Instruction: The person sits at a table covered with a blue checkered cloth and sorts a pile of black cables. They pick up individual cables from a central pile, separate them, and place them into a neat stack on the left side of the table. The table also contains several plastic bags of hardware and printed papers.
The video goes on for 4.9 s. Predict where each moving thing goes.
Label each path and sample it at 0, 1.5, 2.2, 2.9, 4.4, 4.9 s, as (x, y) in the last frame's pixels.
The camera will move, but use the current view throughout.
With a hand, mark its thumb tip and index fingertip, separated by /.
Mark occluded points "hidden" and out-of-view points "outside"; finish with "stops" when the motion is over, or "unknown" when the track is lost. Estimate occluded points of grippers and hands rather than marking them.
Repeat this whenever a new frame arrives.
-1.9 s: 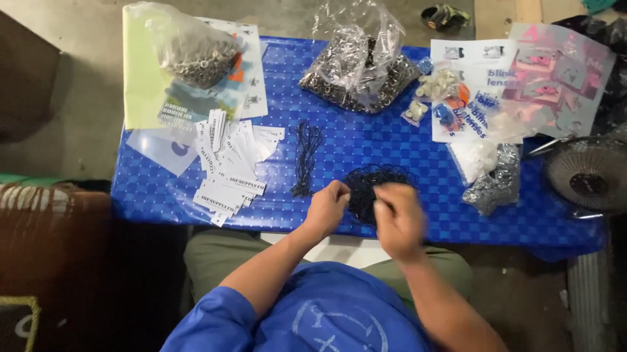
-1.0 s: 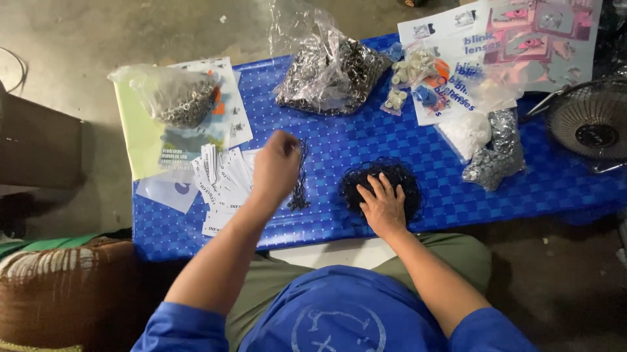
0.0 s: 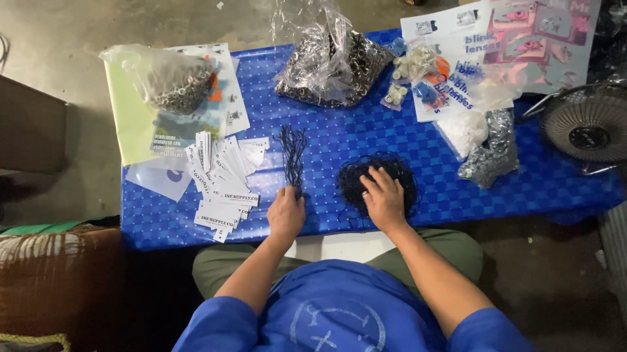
thin black cord: hidden (339, 209) (349, 210) (332, 204) (290, 166) hidden
left hand: (301, 199)/(294, 198) (335, 219)/(334, 209) (346, 216)/(346, 211) (319, 190)/(318, 192) (300, 193)/(297, 194) (310, 214)/(315, 208)
right hand: (363, 195)/(360, 181) (342, 212)/(343, 205) (349, 212)/(352, 207) (348, 219)/(348, 224) (366, 212)/(370, 185) (361, 213)/(361, 196)

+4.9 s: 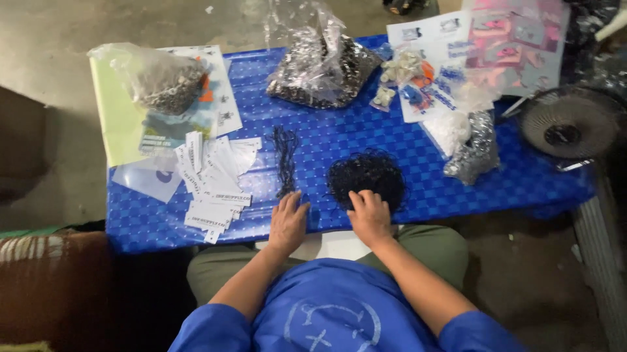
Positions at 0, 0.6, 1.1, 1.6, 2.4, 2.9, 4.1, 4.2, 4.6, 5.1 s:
thin black cord: hidden hidden hidden hidden (346, 205) (342, 200) (338, 210) (336, 208) (332, 201) (285, 154)
left hand: (302, 213)/(307, 207) (311, 234)/(313, 218) (309, 235)/(313, 218) (309, 235)/(314, 218) (311, 235)/(314, 217) (341, 205)/(343, 195) (336, 216)/(333, 214) (337, 215)/(333, 213) (325, 184)/(324, 182) (283, 138)/(283, 137)
right hand: (352, 211)/(351, 195) (390, 176)/(392, 167) (366, 204)/(367, 196) (382, 180)/(386, 173) (346, 209)/(352, 210) (344, 199)/(343, 202) (339, 211)/(338, 218) (339, 208)/(336, 214) (338, 207)/(336, 213) (348, 212)/(342, 209)

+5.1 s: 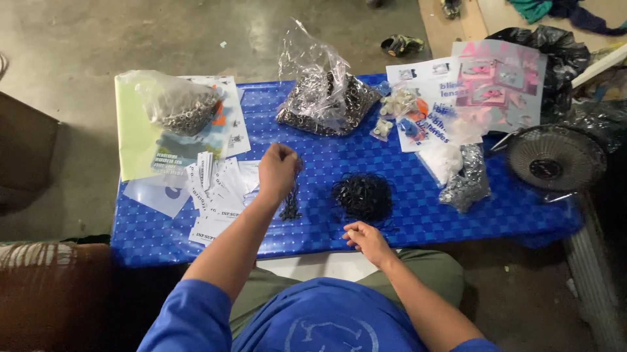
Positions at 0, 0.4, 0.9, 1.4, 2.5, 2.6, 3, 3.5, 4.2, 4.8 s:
thin black cord: (296, 174) (289, 179) (289, 192) hidden hidden hidden hidden hidden hidden hidden
thin black cord: hidden hidden hidden (336, 220) (350, 225) (351, 226) (353, 238) (342, 221) (325, 177) (284, 142)
left hand: (295, 159)/(294, 158) (290, 182)/(289, 180) (293, 213)/(291, 216) (301, 231)/(302, 226) (344, 234)/(350, 227) (346, 232)/(351, 229) (350, 242)/(353, 237) (343, 224)/(339, 223) (320, 160)/(325, 166) (279, 116)/(282, 121)
right hand: (350, 233)/(345, 229) (353, 236)/(348, 234) (352, 236)/(347, 233) (337, 227)/(334, 219) (353, 232)/(353, 228) (354, 232)/(355, 226) (352, 238)/(354, 232) (360, 222)/(361, 203) (354, 232)/(360, 205) (353, 234)/(359, 207)

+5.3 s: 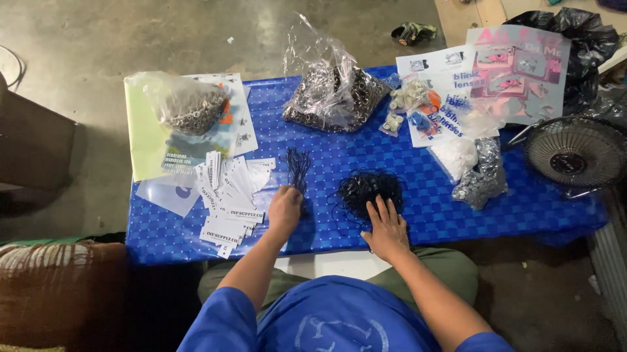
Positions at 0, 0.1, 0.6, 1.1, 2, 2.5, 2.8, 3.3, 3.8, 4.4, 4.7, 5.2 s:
thin black cord: hidden hidden hidden hidden (361, 215) (360, 216) (363, 221) (360, 225) (357, 224) (347, 215) (349, 219) (358, 226)
left hand: (300, 196)/(298, 195) (301, 202)/(299, 201) (311, 231)/(311, 222) (326, 253)/(332, 237) (323, 256)/(331, 238) (323, 255)/(330, 238) (323, 255)/(329, 237) (352, 230)/(353, 216) (352, 223)/(352, 223) (345, 215)/(348, 210) (346, 219)/(350, 211) (354, 229)/(356, 221)
right hand: (363, 232)/(368, 203) (363, 231)/(368, 203) (367, 225)/(368, 207) (361, 236)/(364, 225) (359, 222)/(364, 225) (359, 223)/(361, 223) (364, 219)/(365, 221) (365, 223)/(363, 220) (363, 226)/(364, 220) (351, 222)/(349, 214) (353, 226)/(351, 222) (357, 224)/(356, 233)

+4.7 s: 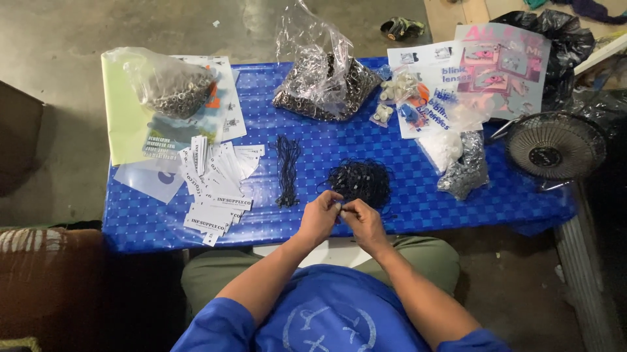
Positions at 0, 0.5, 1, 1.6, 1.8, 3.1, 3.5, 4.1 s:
thin black cord: (340, 206) (348, 213) (341, 216) (305, 170) (293, 149) hidden hidden hidden
left hand: (336, 206)/(341, 198) (344, 216)/(347, 208) (340, 214)/(338, 210) (302, 155)/(300, 149) (292, 127)/(290, 123) (291, 217)/(291, 204) (299, 231)/(301, 220) (309, 227)/(311, 217)
right hand: (343, 213)/(341, 209) (347, 211)/(346, 220) (347, 217)/(343, 224) (349, 225)/(349, 213) (349, 226)/(348, 214) (358, 196)/(357, 191) (358, 192)/(358, 190) (385, 167)/(381, 163)

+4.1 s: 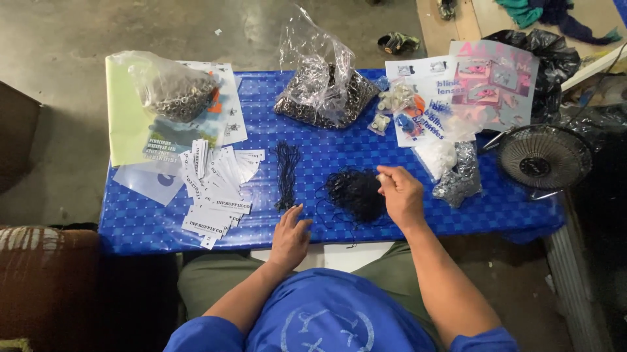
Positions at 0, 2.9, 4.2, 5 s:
thin black cord: hidden (335, 207) (290, 179) hidden
left hand: (307, 233)/(309, 223) (332, 206)/(332, 201) (292, 207)/(294, 202) (311, 235)/(317, 227)
right hand: (382, 175)/(378, 171) (482, 301)/(481, 349) (385, 229)/(383, 229) (359, 225)/(361, 228)

